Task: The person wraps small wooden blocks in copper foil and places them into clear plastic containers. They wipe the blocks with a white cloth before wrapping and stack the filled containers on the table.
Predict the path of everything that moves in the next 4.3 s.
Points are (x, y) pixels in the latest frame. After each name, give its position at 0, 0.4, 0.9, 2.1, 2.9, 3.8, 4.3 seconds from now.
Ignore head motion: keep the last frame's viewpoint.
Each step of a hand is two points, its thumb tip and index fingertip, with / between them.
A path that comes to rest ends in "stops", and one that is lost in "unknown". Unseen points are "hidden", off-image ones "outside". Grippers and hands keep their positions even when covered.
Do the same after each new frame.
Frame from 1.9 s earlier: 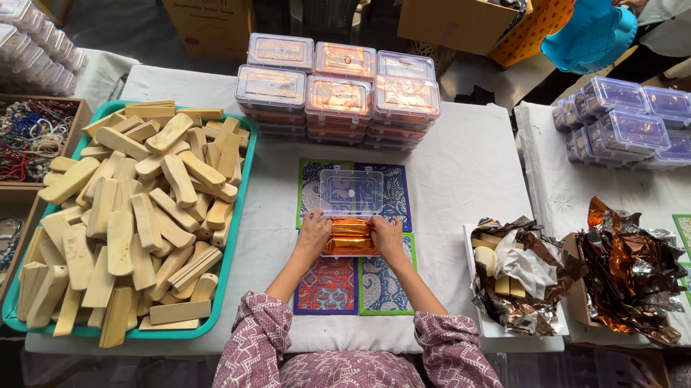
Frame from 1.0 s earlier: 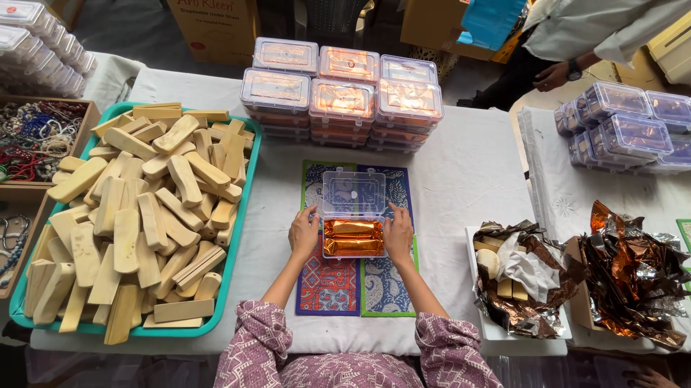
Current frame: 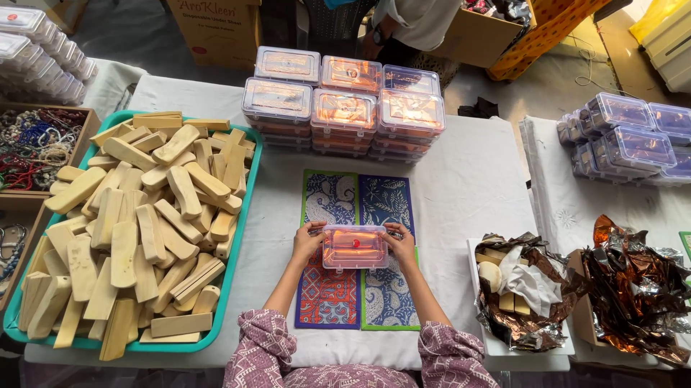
clear plastic box with copper foil and red sticker: (355, 247) (349, 244) (348, 245) (350, 249) (351, 255) (373, 247) (435, 225)
left hand: (328, 232)/(325, 222) (330, 237)/(333, 222) (343, 242)/(341, 229) (346, 275)/(344, 236) (346, 277)/(344, 241) (342, 253)/(338, 240) (376, 238)/(371, 224)
right hand: (381, 232)/(384, 224) (373, 233)/(366, 220) (362, 235)/(365, 223) (361, 279)/(364, 230) (359, 282)/(364, 235) (396, 254)/(399, 247) (454, 244)/(452, 246)

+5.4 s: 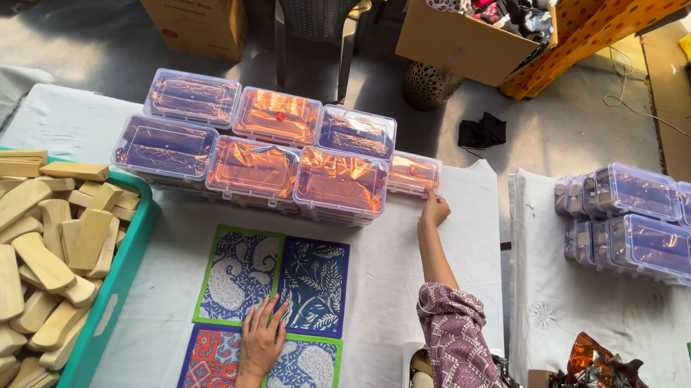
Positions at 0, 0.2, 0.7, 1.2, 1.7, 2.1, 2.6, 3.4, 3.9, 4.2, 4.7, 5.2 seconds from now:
clear plastic box with copper foil and red sticker: (413, 174) (407, 171) (393, 184) (393, 184) (393, 184) (393, 184) (393, 184) hidden hidden hidden hidden hidden
clear plastic box with copper foil: (341, 181) (341, 181) (334, 186) (437, 163) (403, 161) (385, 180) (385, 180) (385, 180) (385, 180) (385, 180) hidden hidden
clear plastic box with copper foil: hidden hidden hidden (331, 180) (331, 180) (331, 180) (331, 180) (391, 180) (404, 157) (391, 161) stops
clear plastic box with copper foil: hidden hidden hidden hidden hidden hidden hidden (328, 187) (328, 187) (328, 187) (340, 201) (443, 149)
right hand: (427, 185)/(427, 199) (426, 180)/(431, 191) (380, 195)/(373, 196) (473, 174)/(469, 175) (439, 164)/(436, 167) (406, 194)/(400, 188) (376, 204)/(374, 203) (435, 197)/(432, 192) (448, 167)/(448, 166) (437, 173)/(438, 182) (375, 213)/(375, 206) (480, 167)/(477, 165)

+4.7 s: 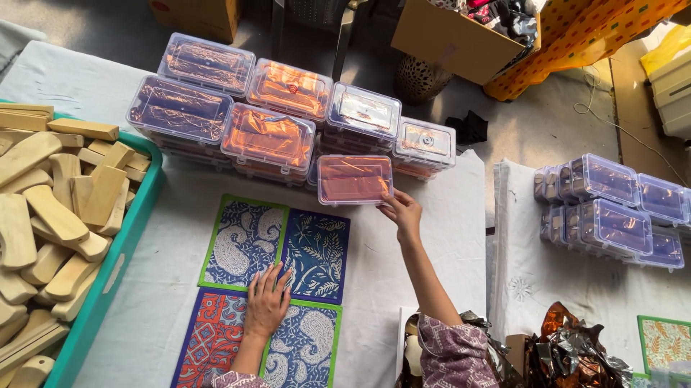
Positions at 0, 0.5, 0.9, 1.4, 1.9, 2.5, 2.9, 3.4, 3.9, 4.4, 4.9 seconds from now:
clear plastic box with copper foil: (355, 179) (454, 140) (437, 133) stops
clear plastic box with copper foil: hidden (344, 172) (344, 172) (344, 172) (353, 181) (441, 211) (436, 208) (477, 194) (475, 171) (462, 162) (462, 162)
clear plastic box with copper foil: hidden hidden hidden hidden hidden (343, 179) (343, 179) (343, 179) (343, 179) (343, 179) (362, 188)
right hand: (386, 193)/(386, 188) (485, 161)/(482, 159) (464, 152)/(461, 154) (469, 173)/(461, 178) (378, 194)/(380, 196) (466, 224)/(466, 224) (442, 223)/(439, 226) (487, 213)/(498, 213) (478, 187)/(496, 190) (397, 196)/(392, 202) (392, 199)/(397, 200)

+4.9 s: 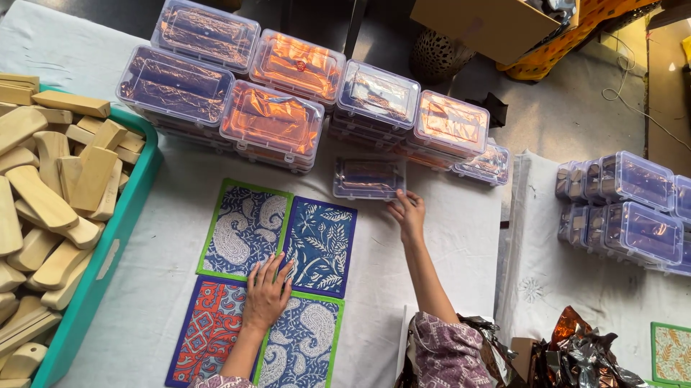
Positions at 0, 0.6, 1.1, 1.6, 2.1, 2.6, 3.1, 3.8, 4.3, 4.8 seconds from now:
clear plastic box with copper foil: (369, 178) (514, 166) (500, 159) (492, 158) (492, 158) (492, 158) hidden hidden hidden hidden
clear plastic box with copper foil: (272, 120) (272, 120) (272, 120) (272, 120) (292, 137) (436, 206) (525, 155) (506, 155) stops
clear plastic box with copper foil: hidden hidden hidden hidden (266, 115) (266, 115) (266, 115) (266, 115) (275, 125) (279, 130)
right hand: (400, 191)/(405, 191) (538, 192)/(537, 193) (521, 175)/(518, 175) (345, 148)/(346, 146) (331, 154)/(337, 151) (475, 225)/(468, 221) (560, 177)/(552, 178) (549, 184)/(535, 185) (298, 151)/(314, 148) (307, 146)/(321, 146)

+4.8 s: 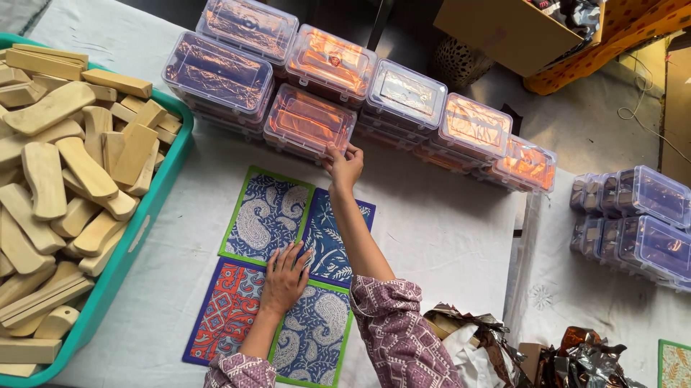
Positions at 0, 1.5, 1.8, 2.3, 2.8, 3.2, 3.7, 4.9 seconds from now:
clear plastic box with copper foil: (310, 122) (547, 154) (536, 178) stops
left hand: (308, 270)/(309, 249) (310, 271)/(312, 249) (311, 272)/(312, 250) (310, 276)/(311, 255) (300, 296)/(299, 274) (249, 316)/(256, 307) (102, 201)/(122, 188) (120, 208)/(135, 199)
right hand: (331, 141)/(343, 142) (570, 177)/(565, 177) (562, 185)/(570, 194) (356, 160)/(357, 162) (342, 171)/(343, 176) (286, 260)/(307, 242) (258, 283)/(281, 257) (289, 299)/(310, 280)

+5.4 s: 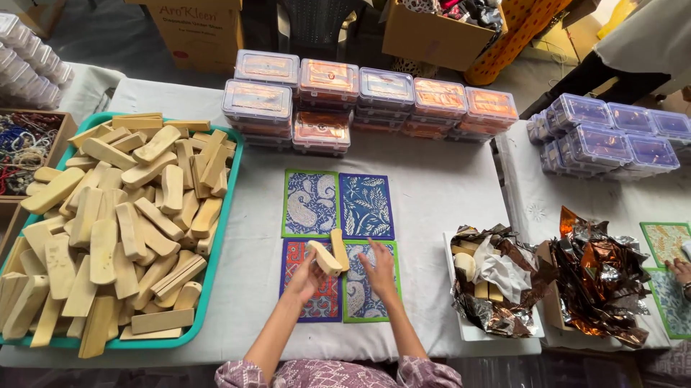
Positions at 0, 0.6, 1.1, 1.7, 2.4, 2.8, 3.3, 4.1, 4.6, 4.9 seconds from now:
small wooden block: (339, 249) (339, 249) (339, 249) (339, 249) (339, 249) (339, 249) (339, 249) (339, 249) (336, 252) (304, 243)
small wooden block: (325, 258) (300, 302) (326, 293) (360, 281) (345, 259) (375, 272) (344, 275) (353, 274) hidden hidden
white cloth: (500, 269) (499, 259) (352, 261) (362, 243) (374, 259) (380, 243) (352, 257) (361, 242) (370, 220) (342, 235)
left hand: (311, 250)/(321, 249) (291, 293)/(299, 287) (348, 277)/(342, 263) (364, 300)/(360, 273) (345, 270)/(336, 255) (373, 296)/(372, 276) (342, 261)/(333, 240) (363, 290)/(346, 256) (340, 268)/(333, 246) (307, 255)/(293, 242)
right hand: (359, 255)/(370, 237) (482, 268)/(493, 265) (367, 275)/(366, 276) (370, 256)/(362, 249) (386, 256)/(375, 248) (387, 250)/(379, 244) (358, 266)/(350, 264) (366, 259)/(364, 250) (377, 231)/(379, 225) (352, 241)/(354, 219)

